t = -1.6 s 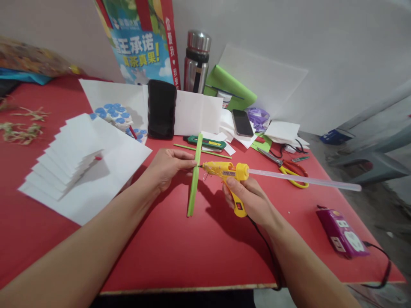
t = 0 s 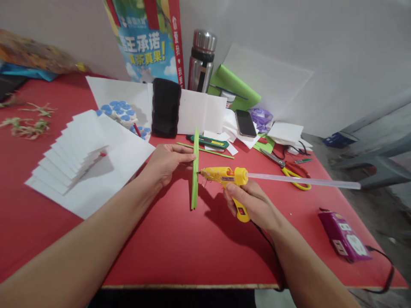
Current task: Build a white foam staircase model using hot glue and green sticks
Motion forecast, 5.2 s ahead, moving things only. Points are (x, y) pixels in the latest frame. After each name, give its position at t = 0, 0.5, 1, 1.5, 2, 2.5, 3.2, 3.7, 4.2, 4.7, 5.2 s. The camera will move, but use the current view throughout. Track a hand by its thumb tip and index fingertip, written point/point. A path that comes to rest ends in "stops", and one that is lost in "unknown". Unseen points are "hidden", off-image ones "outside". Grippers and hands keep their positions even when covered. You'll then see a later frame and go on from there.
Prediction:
yellow hot glue gun: (227, 178) (232, 173) (235, 177) (229, 174) (227, 177) (226, 182) (226, 183) (229, 180) (228, 186) (230, 189) (229, 183)
green rolled paper stick: (195, 169) (197, 173) (196, 170) (195, 170) (196, 172) (196, 169) (196, 166) (197, 168) (197, 162) (197, 160) (199, 164)
right hand: (225, 183)/(231, 205) (230, 177)/(232, 199) (233, 180)/(236, 203) (232, 173)/(219, 194) (228, 177)/(220, 197) (225, 186)/(222, 205) (225, 187)/(222, 207) (229, 184)/(224, 205) (227, 191)/(227, 213) (229, 195)/(232, 216) (229, 187)/(227, 209)

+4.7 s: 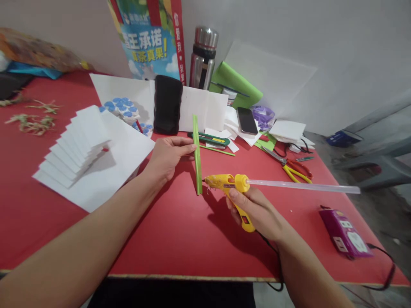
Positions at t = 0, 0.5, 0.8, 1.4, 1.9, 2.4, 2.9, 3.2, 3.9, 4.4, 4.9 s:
yellow hot glue gun: (230, 184) (230, 178) (230, 182) (231, 178) (232, 177) (234, 177) (227, 189) (230, 198) (226, 189) (230, 200) (223, 186)
green rolled paper stick: (198, 156) (200, 160) (200, 161) (201, 162) (202, 163) (202, 163) stops
left hand: (203, 146)/(195, 143) (207, 150)/(199, 148) (206, 150)/(198, 148) (209, 151)/(200, 149) (209, 152)/(201, 150) (209, 152)/(201, 150) (210, 151)/(201, 150) (209, 151)/(200, 150) (208, 153)/(198, 151) (205, 155)/(199, 151) (201, 155)/(199, 152)
right hand: (229, 189)/(232, 211) (229, 182)/(227, 204) (228, 187)/(231, 210) (229, 181)/(230, 204) (232, 179)/(232, 202) (236, 178)/(232, 203) (227, 189)/(230, 215) (229, 199)/(234, 226) (224, 191)/(228, 215) (228, 204)/(237, 228) (221, 188)/(227, 213)

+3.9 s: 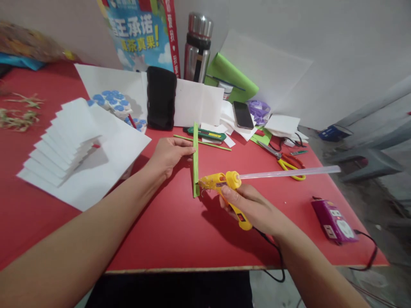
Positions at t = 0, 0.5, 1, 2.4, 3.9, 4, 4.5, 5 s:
yellow hot glue gun: (222, 183) (226, 194) (219, 181) (218, 182) (223, 195) (224, 195) (224, 195) (220, 184)
right hand: (220, 185)/(224, 208) (224, 198)/(233, 221) (217, 182)/(223, 206) (215, 183)/(225, 208) (221, 199)/(233, 225) (222, 198)/(234, 225) (221, 200)/(235, 225) (216, 184)/(227, 210)

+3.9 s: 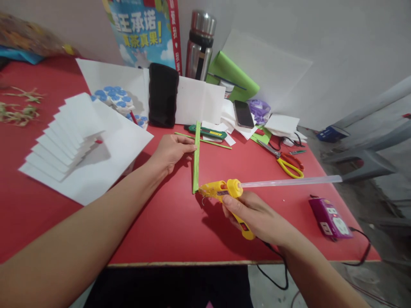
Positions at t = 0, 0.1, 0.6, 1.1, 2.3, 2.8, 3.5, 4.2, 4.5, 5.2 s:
yellow hot glue gun: (224, 192) (225, 192) (225, 191) (221, 181) (255, 161) (267, 153) (276, 154) stops
green rolled paper stick: (196, 157) (196, 157) (197, 158) (196, 158) (198, 156) (202, 151) stops
left hand: (198, 147)/(196, 144) (198, 147)/(195, 144) (199, 148)/(196, 145) (198, 148)/(195, 144) (201, 145)/(195, 142) (204, 141)/(198, 138) (207, 143)/(200, 140) (208, 144)/(199, 145) (208, 145)/(200, 146) (211, 144)/(201, 144)
right hand: (222, 195)/(233, 221) (223, 194)/(235, 221) (223, 195)/(235, 221) (218, 180)/(228, 207) (253, 164)/(247, 182) (265, 154)/(268, 169) (274, 180)/(271, 177) (204, 166)/(201, 173) (206, 167)/(207, 178) (204, 170)/(202, 168)

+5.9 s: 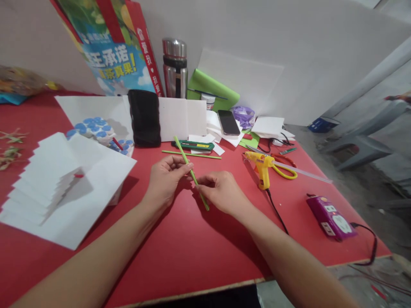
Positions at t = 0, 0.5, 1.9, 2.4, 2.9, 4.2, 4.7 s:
green rolled paper stick: (192, 174) (191, 174) (191, 175) (193, 179) (195, 183) (194, 189) (193, 188)
left hand: (196, 164)/(187, 164) (195, 163)/(186, 160) (182, 151)/(177, 156) (185, 154)/(178, 158) (185, 157)/(181, 152) (182, 156)/(178, 155) (183, 156)/(175, 159)
right hand: (196, 186)/(193, 191) (200, 188)/(197, 197) (201, 189)/(196, 194) (203, 193)/(187, 174) (206, 197)/(187, 171) (198, 203)/(184, 173) (193, 196)/(181, 176)

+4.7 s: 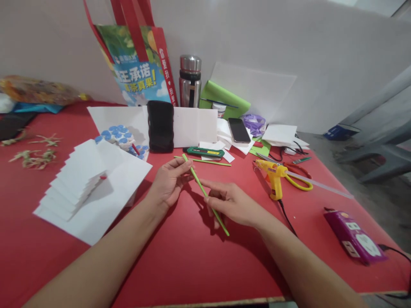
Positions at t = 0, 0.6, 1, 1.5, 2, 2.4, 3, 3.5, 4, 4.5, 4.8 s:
green rolled paper stick: (205, 194) (204, 182) (207, 180) (207, 183) (208, 183) (208, 182) (208, 183) (199, 172) (197, 170) (196, 167) (197, 164)
left hand: (197, 162)/(188, 165) (197, 160)/(191, 167) (206, 170)/(201, 166) (208, 172)/(201, 169) (208, 173)/(201, 170) (208, 171)/(202, 174) (204, 166)/(200, 170) (191, 156)/(190, 159) (186, 154)/(186, 158) (192, 157)/(194, 158) (205, 166)/(203, 164)
right hand: (205, 202)/(193, 181) (207, 185)/(197, 182) (211, 181)/(201, 177) (207, 187)/(197, 182) (206, 186)/(206, 199) (208, 185)/(205, 197) (211, 179)/(199, 195) (210, 181)/(201, 189) (208, 185)/(198, 177) (208, 180)/(199, 178) (212, 175)/(202, 187)

